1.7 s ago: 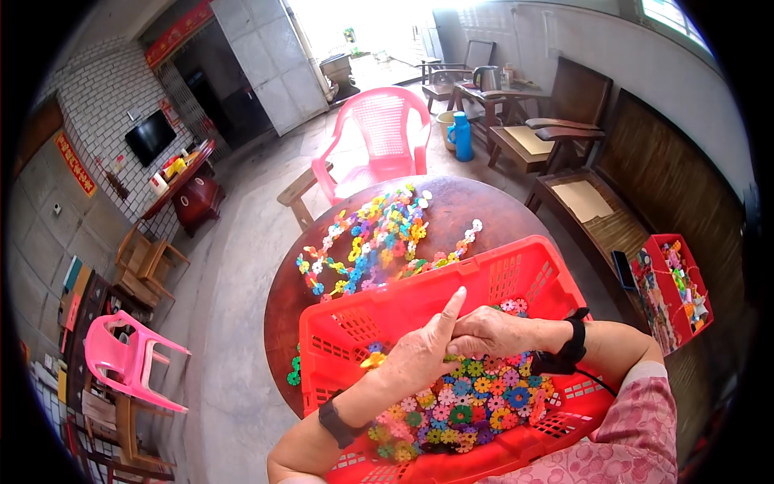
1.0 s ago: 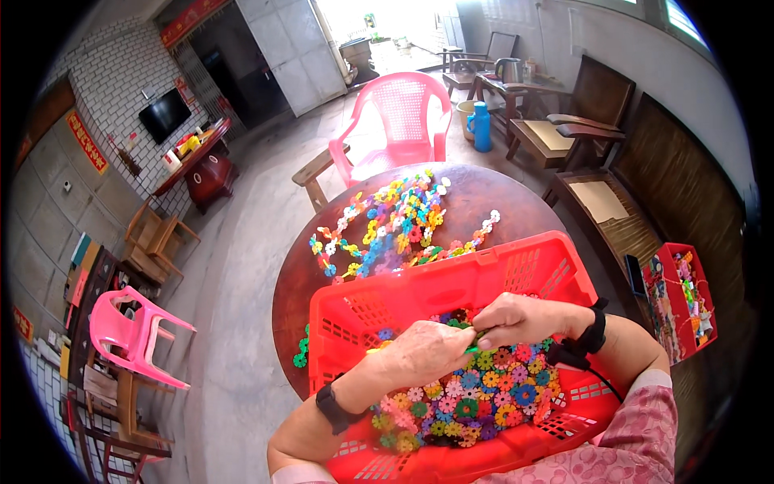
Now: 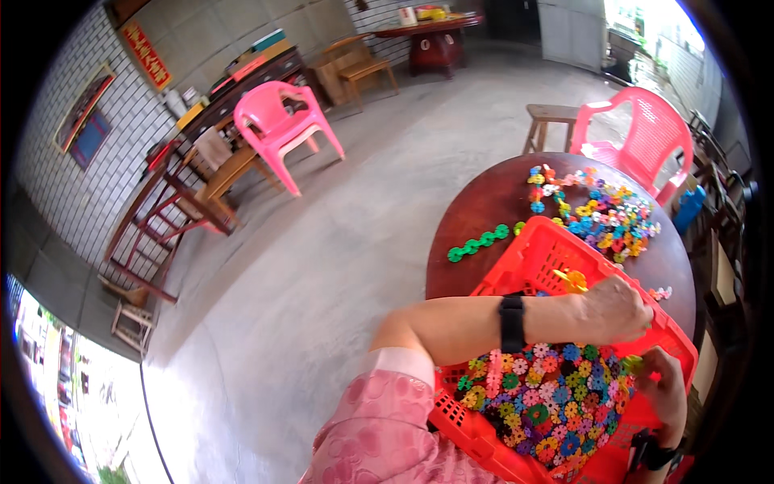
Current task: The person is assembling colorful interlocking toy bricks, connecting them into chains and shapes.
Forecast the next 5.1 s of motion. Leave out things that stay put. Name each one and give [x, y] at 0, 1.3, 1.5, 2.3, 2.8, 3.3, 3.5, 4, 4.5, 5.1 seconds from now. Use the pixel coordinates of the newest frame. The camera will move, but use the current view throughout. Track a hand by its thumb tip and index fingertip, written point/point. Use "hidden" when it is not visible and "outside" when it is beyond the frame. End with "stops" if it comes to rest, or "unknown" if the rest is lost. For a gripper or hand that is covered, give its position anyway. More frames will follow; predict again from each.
left hand: [633, 327]/[625, 317] [630, 372]/[628, 353] [636, 376]/[625, 368] [632, 368]/[668, 326] [615, 370]/[613, 361] [623, 360]/[643, 328] [624, 364]/[662, 323] [606, 364]/[648, 337] [612, 397]/[626, 415] [621, 351]/[631, 334]
right hand: [639, 375]/[642, 367] [647, 354]/[649, 340] [640, 359]/[638, 353] [641, 349]/[637, 346] [640, 361]/[641, 370] [628, 362]/[624, 348] [628, 362]/[620, 351] [624, 363]/[610, 357] [625, 390]/[607, 391] [639, 349]/[621, 357]

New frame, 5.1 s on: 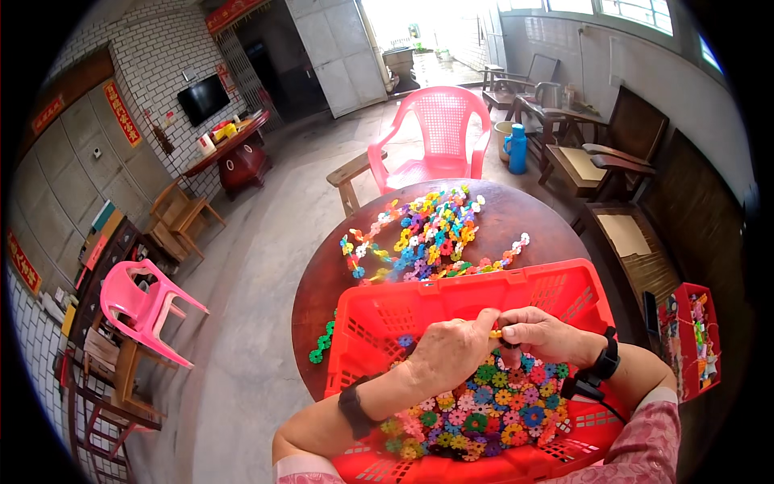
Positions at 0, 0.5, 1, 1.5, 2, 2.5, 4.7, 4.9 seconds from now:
yellow toy disc stack: hidden hidden [485, 310] [473, 364] hidden hidden hidden hidden
short yellow-orange disc chain: [496, 334] [471, 323] [483, 351] [504, 307] [492, 321] [469, 306] hidden hidden
left hand: [492, 337]/[491, 319] [467, 334]/[453, 328] [492, 310]/[502, 319] [488, 313]/[473, 302] [498, 324]/[491, 329] [470, 317]/[467, 320] [480, 355]/[498, 305] [488, 359]/[509, 301]
right hand: [503, 326]/[495, 342] [529, 312]/[528, 321] [487, 353]/[467, 332] [513, 317]/[501, 292] [498, 338]/[507, 324] [513, 390]/[514, 384] [488, 358]/[492, 348] [489, 349]/[491, 345]

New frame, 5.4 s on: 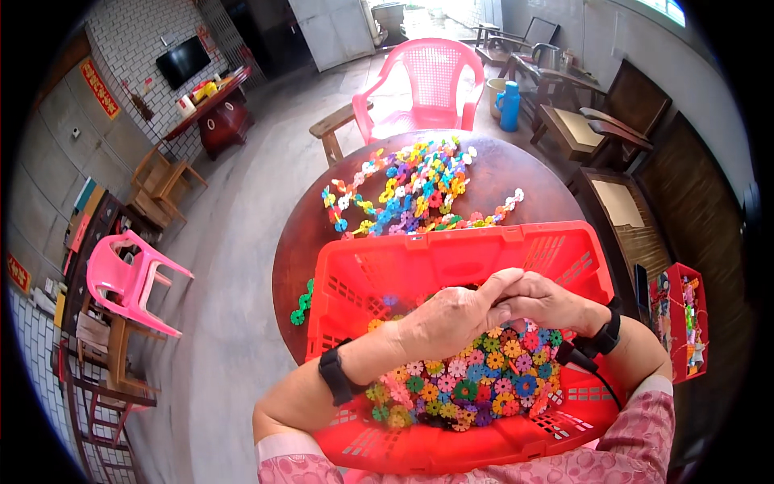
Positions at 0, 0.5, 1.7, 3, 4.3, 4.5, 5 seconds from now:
green toy disc chain: [302, 302] [302, 302] [317, 216] [500, 334] [490, 357] [479, 319] [484, 336]
left hand: [504, 315]/[510, 266] [505, 323]/[505, 272] [316, 244]/[310, 224] [498, 344]/[494, 326] [478, 368]/[473, 353] [483, 341]/[470, 310] [493, 351]/[474, 333]
right hand: [497, 305]/[484, 310] [490, 322]/[476, 303] [492, 297]/[490, 285] [504, 340]/[510, 326] [508, 372]/[511, 368] [494, 352]/[488, 326] [484, 350]/[488, 332]

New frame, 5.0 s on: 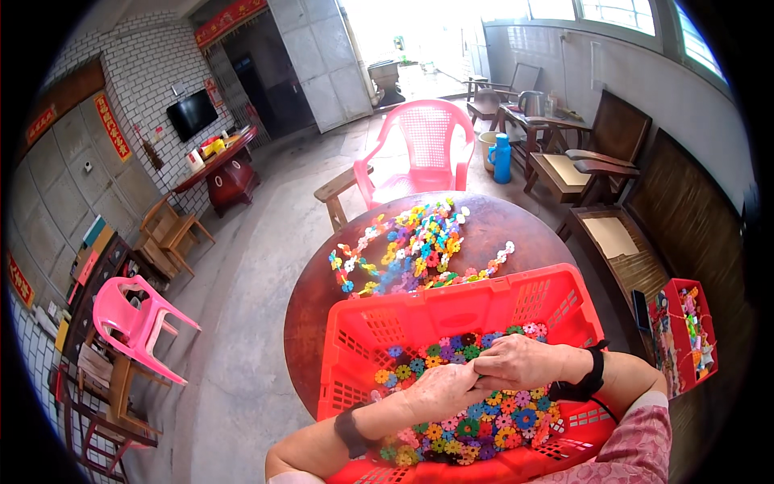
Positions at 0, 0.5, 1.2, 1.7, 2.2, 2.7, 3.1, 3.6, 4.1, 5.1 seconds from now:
left hand: [488, 388]/[471, 374] [471, 379]/[490, 323] [474, 372]/[465, 355] [473, 366]/[469, 330] [471, 362]/[486, 317] [461, 388]/[489, 343] [470, 377]/[492, 326] [490, 392]/[493, 321] [485, 392]/[491, 344] [450, 400]/[471, 370]
right hand: [479, 387]/[482, 371] [472, 380]/[470, 365] [471, 357]/[472, 360] [483, 365]/[472, 350] [478, 363]/[470, 365] [482, 387]/[491, 390] [472, 373]/[479, 361] [479, 379]/[480, 379] [511, 363]/[520, 348] [534, 255]/[518, 257]

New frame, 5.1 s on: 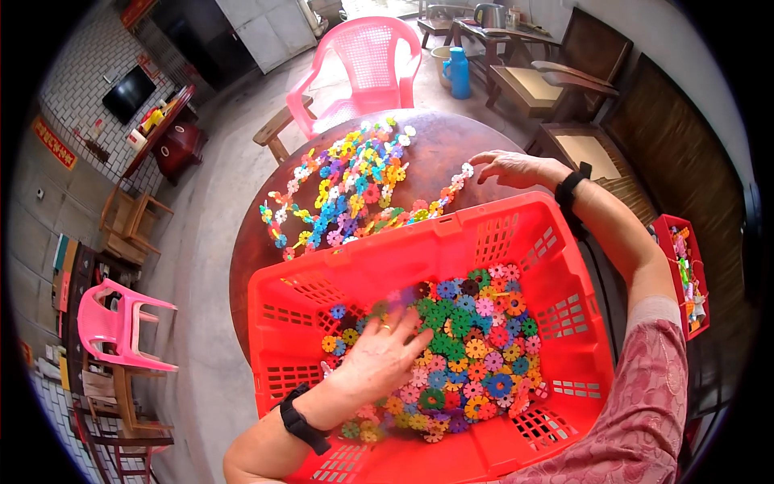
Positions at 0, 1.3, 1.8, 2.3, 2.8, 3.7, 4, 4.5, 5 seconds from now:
multicolored toy disc chain: [437, 204] [380, 219] [371, 394] [419, 375] [420, 378] [432, 426] [410, 399] [422, 400] [425, 422]
left hand: [409, 368]/[429, 332] [392, 321]/[380, 299] [421, 317]/[417, 284] [441, 346]/[430, 339] [429, 336]/[422, 324] [429, 368]/[441, 346] [442, 360]/[428, 284] [456, 370]/[441, 353] [457, 410]/[423, 393]
right hand: [500, 179]/[480, 181] [585, 111]/[542, 60] [442, 299]/[469, 272] [431, 358]/[455, 337] [435, 345]/[439, 319] [459, 379]/[467, 366] [426, 369]/[431, 337] [432, 359]/[444, 347] [441, 385]/[452, 376]

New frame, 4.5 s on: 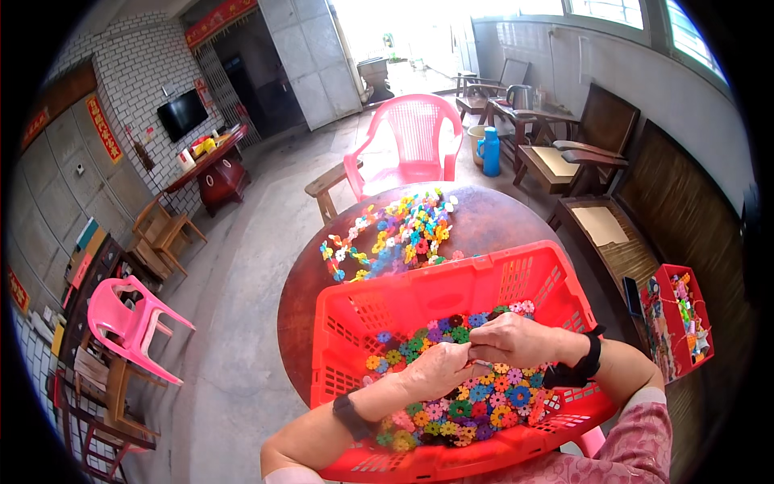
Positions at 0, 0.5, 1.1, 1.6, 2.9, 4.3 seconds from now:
left hand: [489, 366]/[476, 358] [492, 392]/[460, 390] [482, 370]/[468, 359] [475, 345]/[474, 303] [484, 353]/[476, 340] [480, 360]/[462, 345]
right hand: [474, 351]/[482, 345] [481, 368]/[488, 367] [471, 353]/[482, 350] [468, 359]/[467, 347] [469, 354]/[473, 342] [466, 351]/[472, 346]

